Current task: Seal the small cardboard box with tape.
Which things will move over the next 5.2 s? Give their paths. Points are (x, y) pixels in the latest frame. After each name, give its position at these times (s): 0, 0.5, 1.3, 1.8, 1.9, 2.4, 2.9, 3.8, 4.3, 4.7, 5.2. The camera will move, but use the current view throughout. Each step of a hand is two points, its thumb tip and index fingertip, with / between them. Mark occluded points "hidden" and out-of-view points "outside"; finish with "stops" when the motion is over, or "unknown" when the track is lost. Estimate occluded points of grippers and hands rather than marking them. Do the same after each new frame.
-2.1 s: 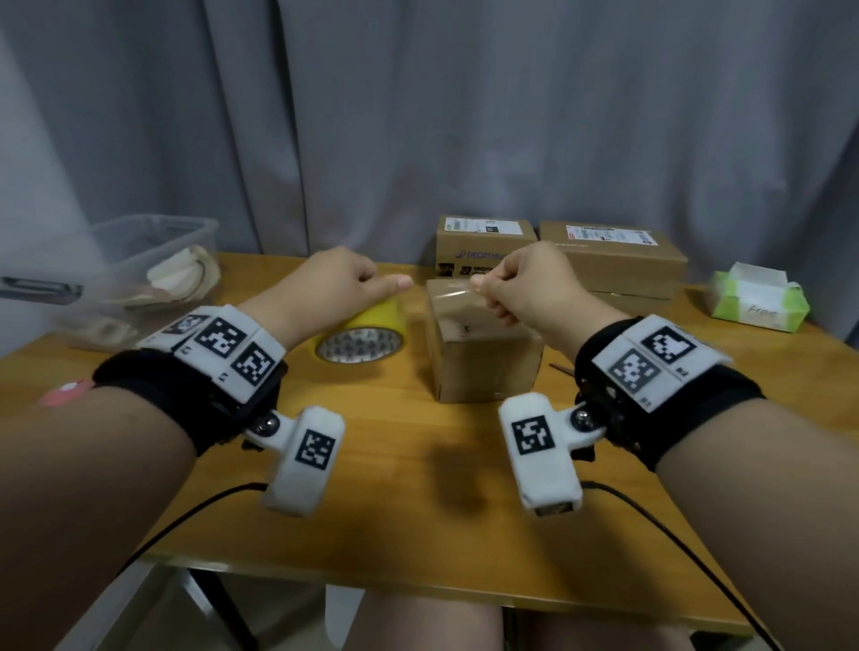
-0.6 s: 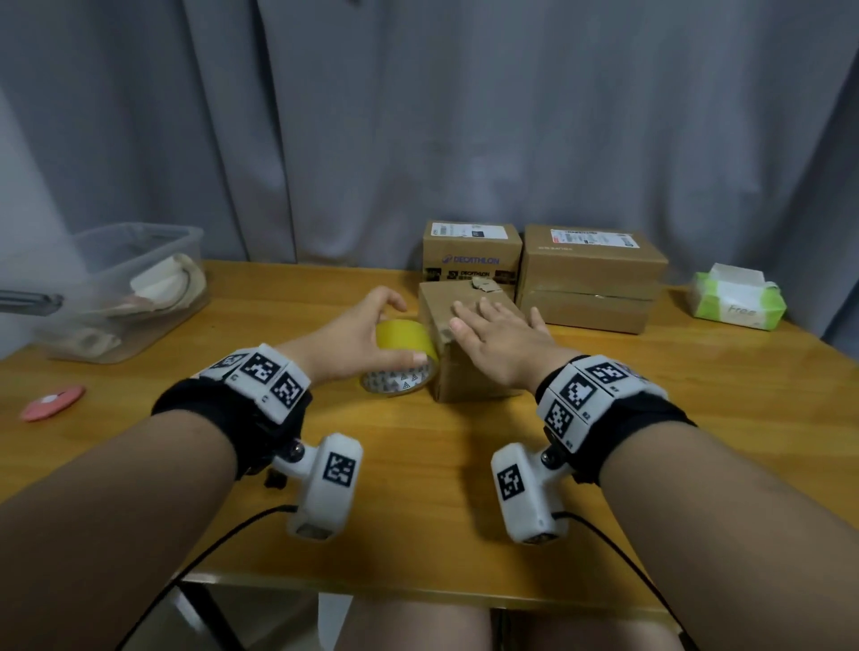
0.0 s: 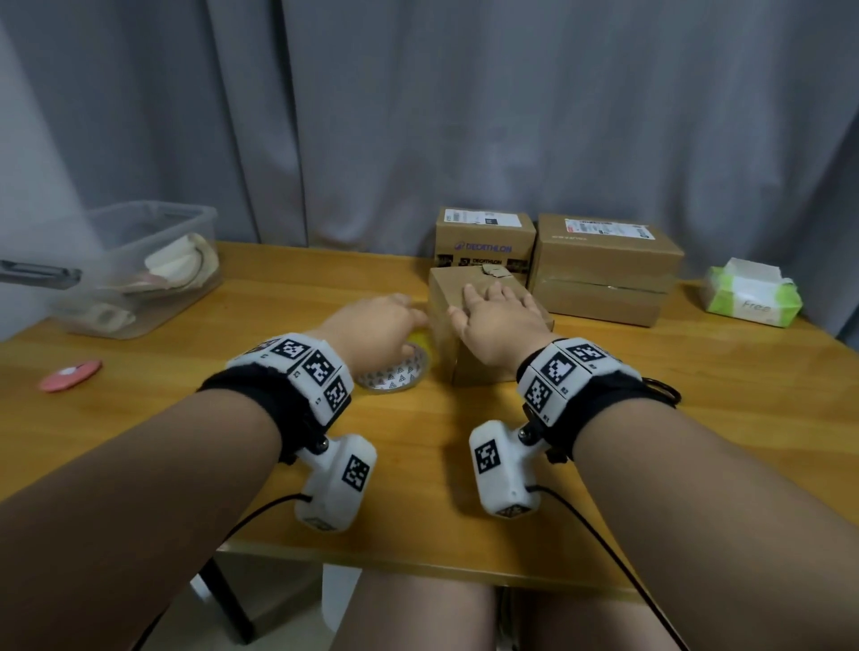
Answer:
yellowish tape roll: (393, 365) (382, 373) (424, 373) (446, 376) (443, 375) (432, 378) (418, 380) (390, 379) (390, 378) (382, 376) (376, 381)
black-handled scissors: (654, 391) (654, 391) (623, 386) (605, 383) (604, 384) (532, 290) (464, 284) (454, 290) (516, 277) (506, 409) (471, 396)
left hand: (418, 345)/(438, 315) (406, 339)/(431, 328) (461, 334)/(449, 323) (483, 332)/(465, 321) (477, 332)/(461, 322) (466, 321)/(453, 328) (442, 320)/(432, 333) (424, 343)/(409, 350) (426, 340)/(408, 346) (436, 344)/(408, 359) (426, 343)/(406, 357)
right hand: (457, 305)/(473, 285) (457, 310)/(472, 284) (472, 296)/(477, 275) (633, 395)/(623, 399) (624, 396)/(619, 388) (521, 324)/(525, 291) (476, 305)/(485, 291) (474, 316)/(481, 293) (473, 282)/(490, 296) (471, 405)/(499, 475) (438, 384)/(459, 451)

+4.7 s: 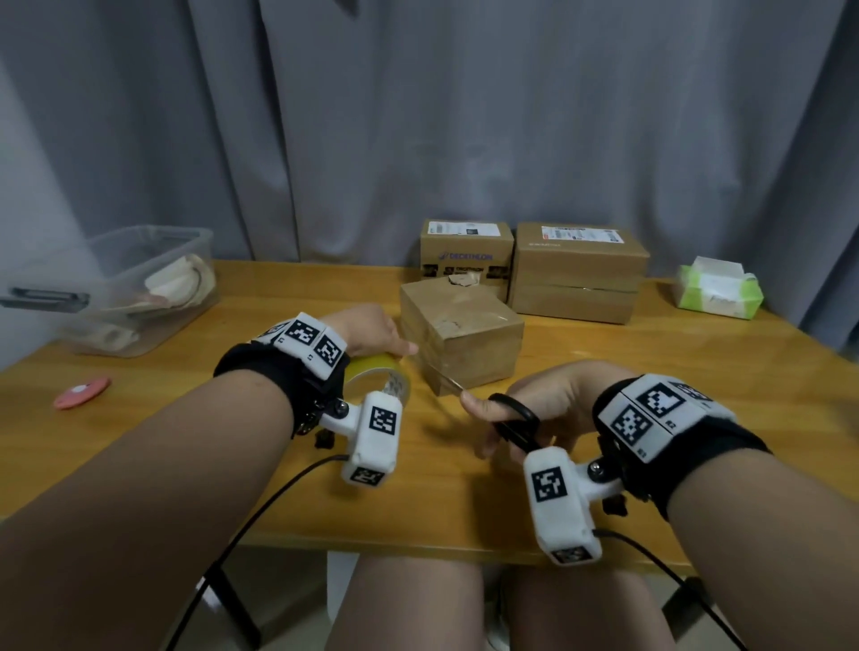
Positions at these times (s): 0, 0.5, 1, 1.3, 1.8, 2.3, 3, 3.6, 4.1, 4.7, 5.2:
yellowish tape roll: (374, 380) (368, 385) (361, 379) (360, 381) (383, 376) (375, 376) (462, 330) (506, 325) (523, 356) stops
black-handled scissors: (483, 403) (455, 392) (449, 380) (494, 381) (471, 387) (468, 398) stops
left hand: (422, 348)/(397, 363) (413, 348)/(396, 361) (397, 347)/(382, 352) (397, 337)/(386, 344) (419, 321)/(402, 331) (409, 319)/(394, 331) (463, 260)/(441, 267) (479, 250)/(476, 259) (475, 287)/(467, 299) (459, 284)/(447, 297) (459, 286)/(449, 296)
right hand: (454, 401)/(484, 464) (424, 384)/(447, 445) (417, 367)/(449, 421) (484, 420)/(527, 419) (490, 397)/(490, 379) (454, 321)/(456, 297) (462, 256)/(467, 263) (499, 268)/(506, 268) (494, 310)/(509, 316) (486, 312)/(505, 323) (485, 309)/(511, 314)

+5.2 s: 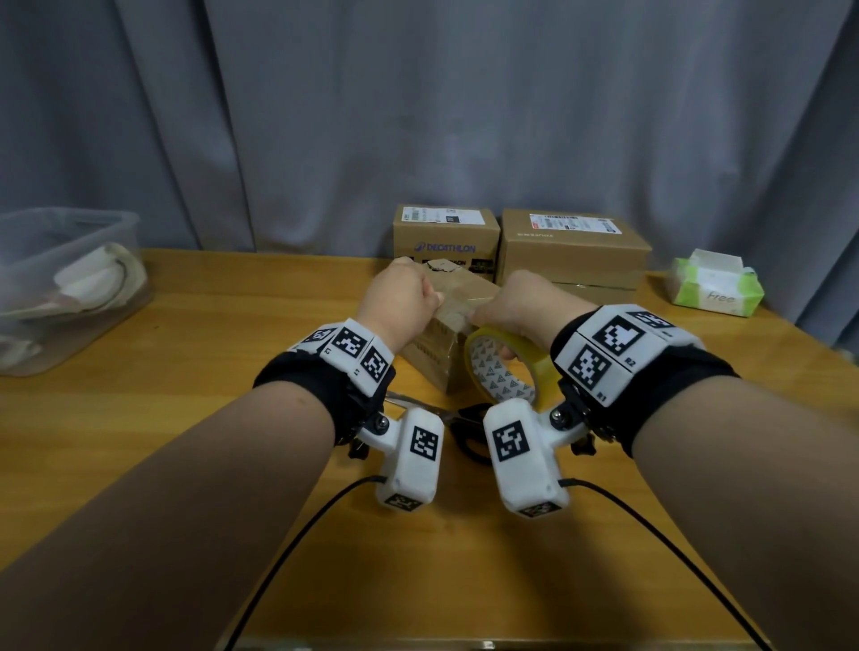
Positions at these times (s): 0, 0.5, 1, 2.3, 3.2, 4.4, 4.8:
yellowish tape roll: (510, 368) (508, 370) (482, 376) (381, 352) (350, 361) (388, 361) (395, 373)
small plain cardboard box: (450, 325) (449, 323) (475, 319) (486, 339) (491, 333) (501, 333) (497, 337)
black-handled scissors: (452, 417) (452, 417) (452, 417) (452, 417) (452, 417) (452, 417) (507, 433)
left hand: (440, 285)/(427, 298) (439, 282)/(448, 281) (463, 317)/(464, 305) (419, 324)/(411, 308) (390, 343)/(391, 330) (426, 334)/(417, 311) (433, 334)/(419, 316)
right hand: (471, 314)/(501, 318) (470, 318)/(500, 324) (492, 275)/(484, 270) (436, 293)/(433, 282) (432, 300)/(443, 277) (433, 316)/(431, 320) (530, 453)/(507, 416)

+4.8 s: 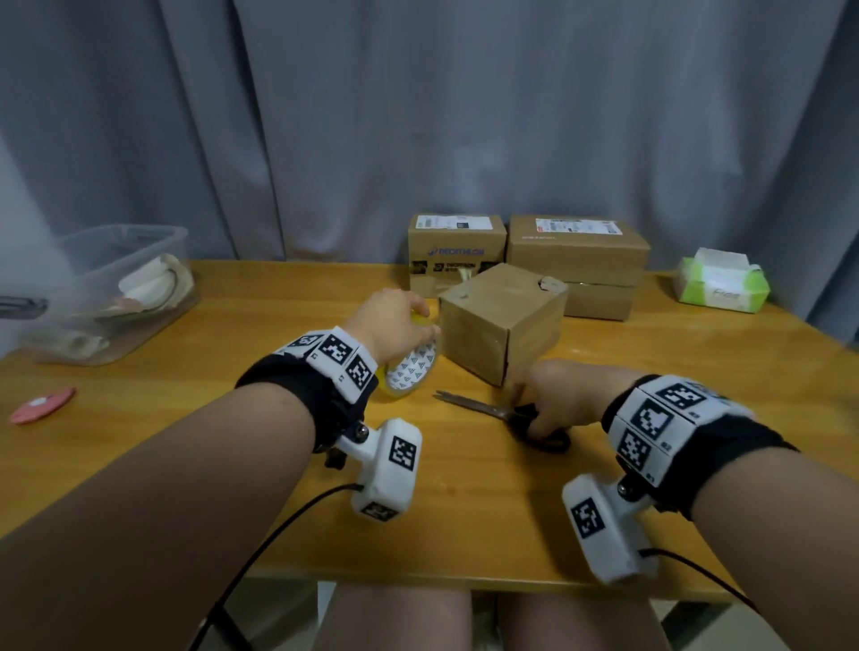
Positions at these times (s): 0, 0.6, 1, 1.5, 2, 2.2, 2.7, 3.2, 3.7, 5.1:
yellowish tape roll: (407, 361) (406, 365) (410, 353) (402, 356) (392, 366) (371, 377) (365, 379) (370, 381) (362, 383) (384, 368)
small plain cardboard box: (503, 322) (503, 322) (503, 322) (503, 322) (503, 322) (503, 322) (476, 314) (475, 327) (483, 323) (483, 323)
black-handled scissors: (507, 415) (511, 371) (493, 364) (484, 361) (489, 377) (478, 391) (463, 393) stops
left hand: (440, 325)/(429, 311) (436, 326)/(417, 343) (434, 331)/(418, 345) (429, 333)/(403, 341) (420, 336)/(406, 351) (400, 329)/(398, 338) (393, 324)/(394, 333) (398, 322)/(399, 330) (381, 319)/(387, 329) (398, 330)/(391, 332)
right hand: (528, 432)/(508, 400) (497, 381)/(519, 396) (475, 365)/(487, 388) (478, 372)/(484, 384) (478, 392)/(484, 393) (494, 393)/(495, 388) (447, 333)/(446, 277) (463, 327)/(453, 300) (376, 333)/(394, 341) (399, 330)/(398, 330)

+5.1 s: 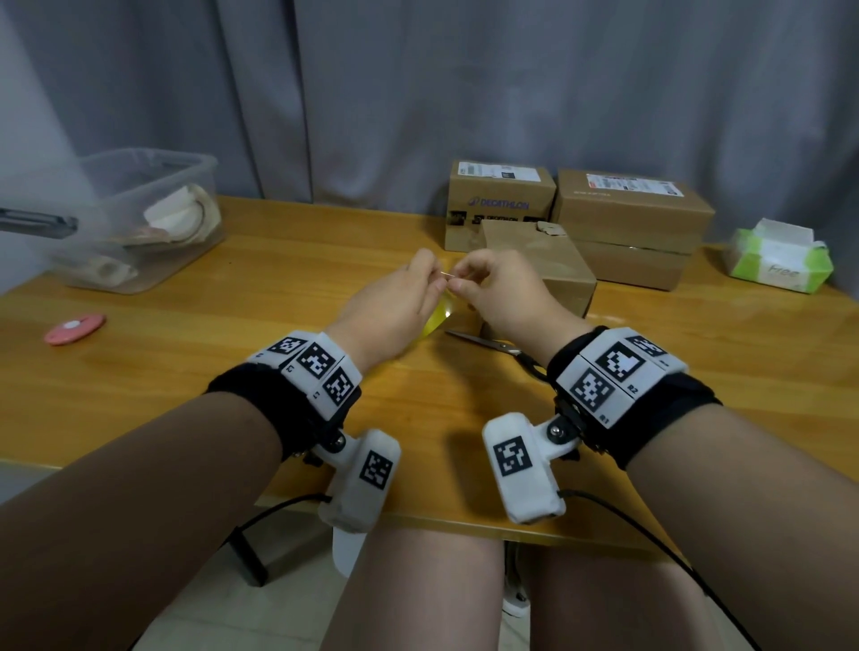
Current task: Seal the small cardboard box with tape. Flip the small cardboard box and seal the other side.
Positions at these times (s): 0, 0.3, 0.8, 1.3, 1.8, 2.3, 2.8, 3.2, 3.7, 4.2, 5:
yellowish tape roll: (432, 315) (420, 309) (349, 305) hidden hidden hidden (362, 329) (415, 215) (419, 196) (389, 233) (409, 264)
small plain cardboard box: (538, 279) (538, 279) (529, 270) (536, 271) (503, 272) stops
left hand: (447, 277)/(438, 280) (432, 276)/(425, 254) (526, 293)/(514, 259) (503, 263)/(519, 244) (516, 260)/(521, 256) (498, 258)/(493, 238) (411, 303)/(360, 288) (430, 231)/(427, 233) (458, 206)/(424, 213) (423, 195)/(375, 223) (460, 237)/(415, 249)
right hand: (446, 278)/(443, 278) (473, 256)/(475, 279) (531, 283)/(514, 272) (576, 277)/(585, 232) (499, 284)/(514, 269) (503, 286)/(517, 254) (488, 277)/(511, 256) (449, 213)/(471, 193) (443, 192)/(450, 195) (485, 200)/(500, 211) (520, 244)/(527, 248)

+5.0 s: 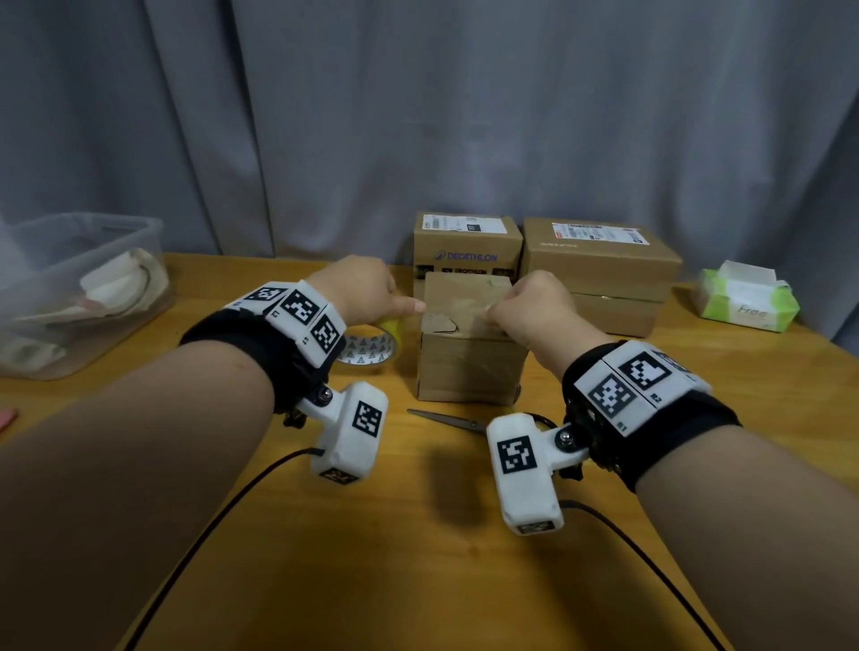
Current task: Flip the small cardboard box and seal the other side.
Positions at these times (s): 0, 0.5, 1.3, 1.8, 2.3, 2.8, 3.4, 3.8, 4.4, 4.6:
yellowish tape roll: (368, 341) (378, 359) (408, 365) (395, 383) (402, 384) (399, 385) (401, 384) (397, 386) (398, 385) (394, 393)
small plain cardboard box: (471, 337) (473, 338) (493, 336) stops
black-handled scissors: (481, 428) (481, 428) (481, 428) (481, 428) (481, 428) (481, 428) (530, 377) (528, 267) (430, 305) (440, 306)
left hand: (425, 302)/(376, 318) (430, 312)/(382, 330) (424, 356)/(426, 321) (435, 367)/(449, 339) (449, 357)/(432, 332) (444, 353)/(429, 337) (432, 333)/(427, 338) (427, 334)/(427, 339) (431, 340)/(426, 337) (440, 349)/(428, 344)
right hand: (489, 305)/(497, 309) (443, 344)/(457, 305) (457, 317)/(463, 292) (450, 330)/(463, 291) (452, 326)/(464, 289) (524, 407)/(505, 401) (576, 379)/(552, 356) (518, 302)/(526, 310) (445, 329)/(461, 307) (455, 333)/(470, 307)

